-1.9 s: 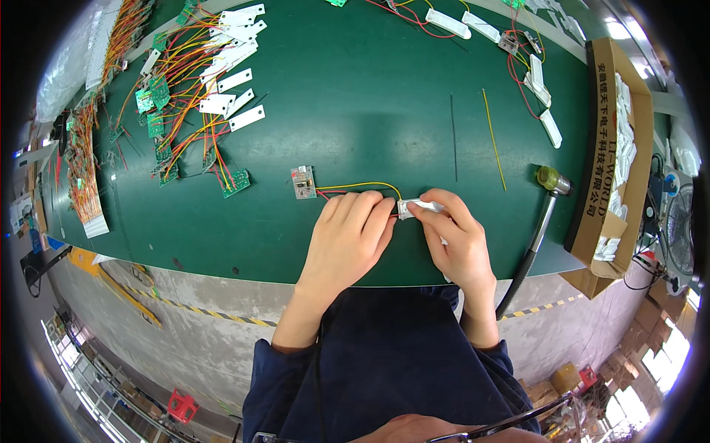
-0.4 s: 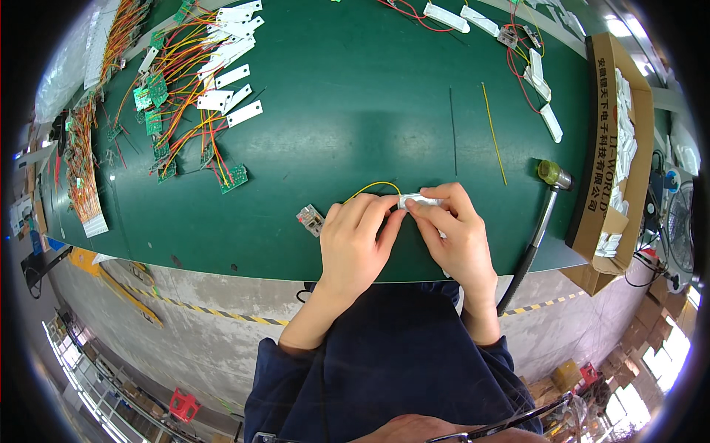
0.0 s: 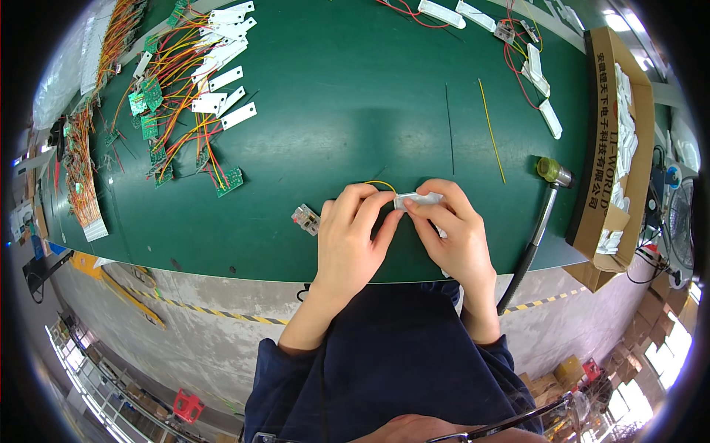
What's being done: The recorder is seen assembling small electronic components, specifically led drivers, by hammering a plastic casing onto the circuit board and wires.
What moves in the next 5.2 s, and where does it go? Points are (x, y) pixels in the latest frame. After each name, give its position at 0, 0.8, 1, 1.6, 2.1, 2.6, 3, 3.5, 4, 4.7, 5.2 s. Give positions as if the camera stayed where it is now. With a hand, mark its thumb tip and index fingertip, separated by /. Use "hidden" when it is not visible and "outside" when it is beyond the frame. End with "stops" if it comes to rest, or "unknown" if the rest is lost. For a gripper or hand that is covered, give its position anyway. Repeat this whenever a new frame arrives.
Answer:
left hand: (396, 212)/(390, 197) (392, 217)/(391, 196) (387, 224)/(385, 209) (393, 229)/(395, 223) (393, 228)/(395, 224) (384, 212)/(385, 201) (388, 207)/(389, 196) (389, 221)/(390, 197) stops

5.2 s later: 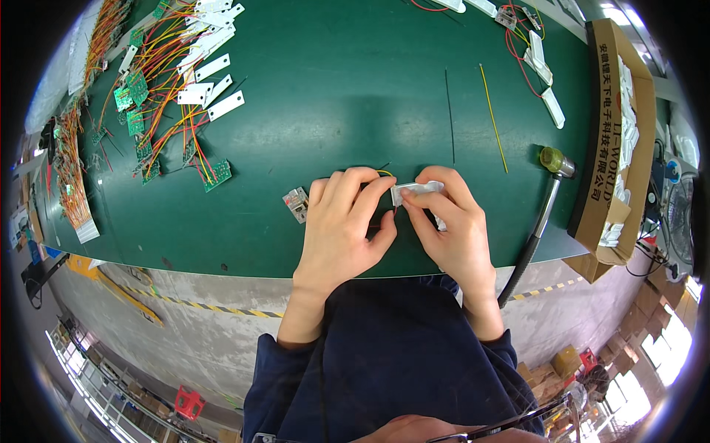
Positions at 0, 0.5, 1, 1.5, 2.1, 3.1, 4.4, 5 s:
mallet with yellow and black head: (547, 206) (547, 206) (547, 206) (547, 206) (547, 206) (540, 211) (490, 222) (447, 228)
left hand: (385, 214)/(392, 184) (390, 207)/(397, 187) (395, 201)/(396, 184) (390, 213)/(396, 184) (389, 213)/(399, 191) (396, 185)/(399, 179) (404, 202)/(419, 181) (399, 192)/(392, 190)
right hand: (407, 203)/(409, 199) (407, 198)/(409, 193) (407, 195)/(411, 193) (407, 196)/(409, 192) (407, 199)/(409, 195) (530, 247)/(544, 239) (479, 267)/(501, 241) (458, 272)/(468, 245)

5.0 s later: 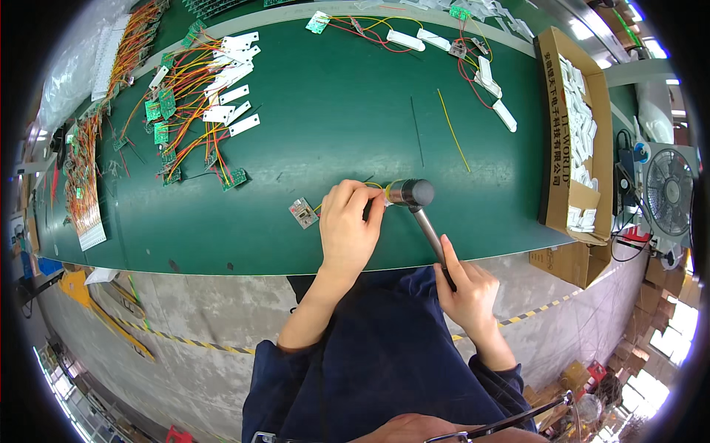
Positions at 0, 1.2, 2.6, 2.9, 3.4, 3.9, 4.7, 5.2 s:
white plastic casing wired to a small circuit board: (389, 195) (400, 196) (389, 198) (388, 193) (388, 196) (390, 198) (387, 218) (390, 224)
mallet with yellow and black head: (425, 225) (492, 203) (499, 207) stops
bunch of small white plastic covers: hidden hidden hidden hidden hidden (411, 226) (419, 243) (421, 245)
left hand: (381, 198)/(375, 196) (388, 209)/(384, 189) (378, 214)/(375, 211) (377, 211)/(374, 207) (374, 213)/(373, 209) (378, 216)/(376, 211) (374, 231)/(374, 222) (377, 235)/(373, 223)
right hand: (441, 265)/(444, 235) (484, 241)/(501, 214) (392, 209)/(392, 190) (392, 205)/(392, 190) (392, 207)/(392, 190) (393, 207)/(395, 188) (385, 230)/(391, 204) unknown

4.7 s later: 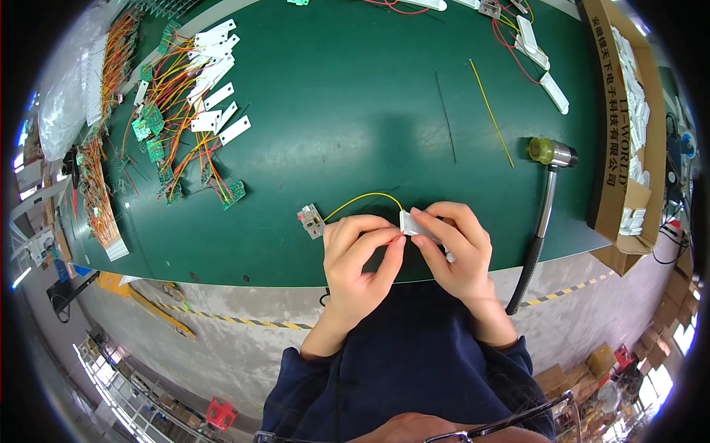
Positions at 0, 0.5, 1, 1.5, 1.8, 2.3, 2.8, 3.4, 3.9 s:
white plastic casing wired to a small circuit board: (413, 225) (415, 236) (417, 234) (417, 238) (417, 235) (417, 228) (419, 223) (396, 223) (399, 232)
bunch of small white plastic covers: (449, 256) (451, 260) (454, 265) (453, 267) (453, 264) (451, 254) (449, 249) (435, 254) hidden
left hand: (397, 240)/(396, 232) (400, 247)/(393, 237) (394, 243)/(401, 243) (399, 248)/(402, 248) (397, 244)/(402, 247) (400, 244)/(391, 233) (399, 236)/(394, 235) (376, 231)/(368, 218) (378, 236)/(376, 218)

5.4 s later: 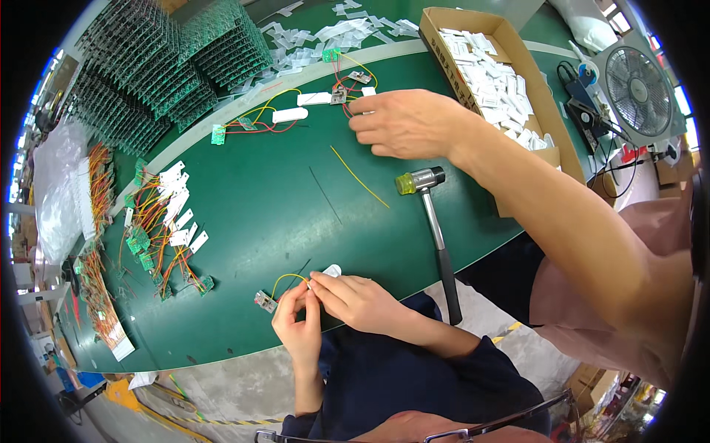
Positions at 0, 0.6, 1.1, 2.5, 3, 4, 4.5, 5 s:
white plastic casing wired to a small circuit board: (327, 274) (318, 282) (334, 275) (338, 273) (337, 278) (331, 279) (337, 292) (343, 353)
bunch of small white plastic covers: hidden hidden hidden hidden hidden hidden (372, 308) (387, 360)
left hand: (309, 291)/(304, 281) (315, 289)/(310, 281) (318, 286)/(316, 285) (322, 282)/(320, 277) (321, 290)/(318, 285) (310, 303)/(304, 293) (322, 301)/(318, 282) (337, 347)/(321, 329)
right hand: (326, 302)/(319, 282) (329, 300)/(323, 284) (327, 300)/(326, 285) (327, 298)/(325, 282) (327, 303)/(324, 284) (350, 216)/(344, 202) (346, 302)/(339, 287) (361, 332)/(345, 330)

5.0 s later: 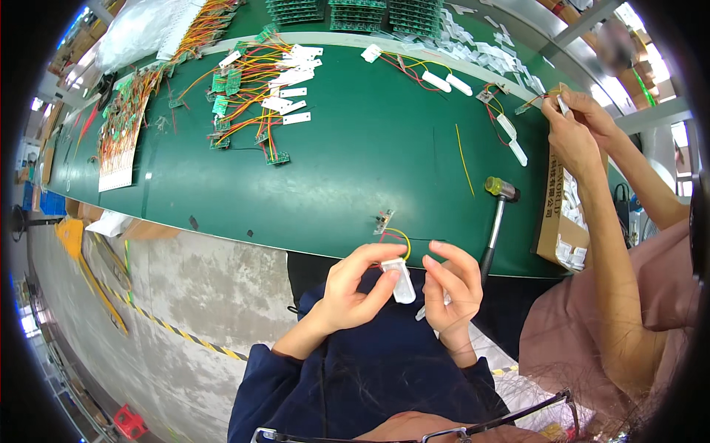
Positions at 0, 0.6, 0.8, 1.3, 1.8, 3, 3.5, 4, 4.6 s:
white plastic casing wired to a small circuit board: (401, 280) (407, 294) (413, 293) (409, 308) (400, 316) (405, 318) (404, 316) (408, 319) (405, 310)
bunch of small white plastic covers: (437, 303) (441, 302) (444, 303) (447, 308) (448, 312) (444, 325) (440, 326) (444, 326) (450, 309)
left hand: (394, 272)/(398, 246) (399, 287)/(401, 270) (406, 286)/(404, 272) (400, 295)/(403, 280) (395, 290)/(410, 282) (403, 300)/(412, 285) (400, 303)/(409, 287) (401, 305)/(411, 293) (398, 300)/(409, 283)
right hand: (422, 270)/(423, 256) (413, 279)/(419, 272) (415, 279)/(424, 271) (416, 290)/(425, 282) (416, 300)/(422, 289) (418, 299)/(424, 298) (412, 297)/(421, 293) (413, 300)/(422, 300) (417, 298)/(427, 283)

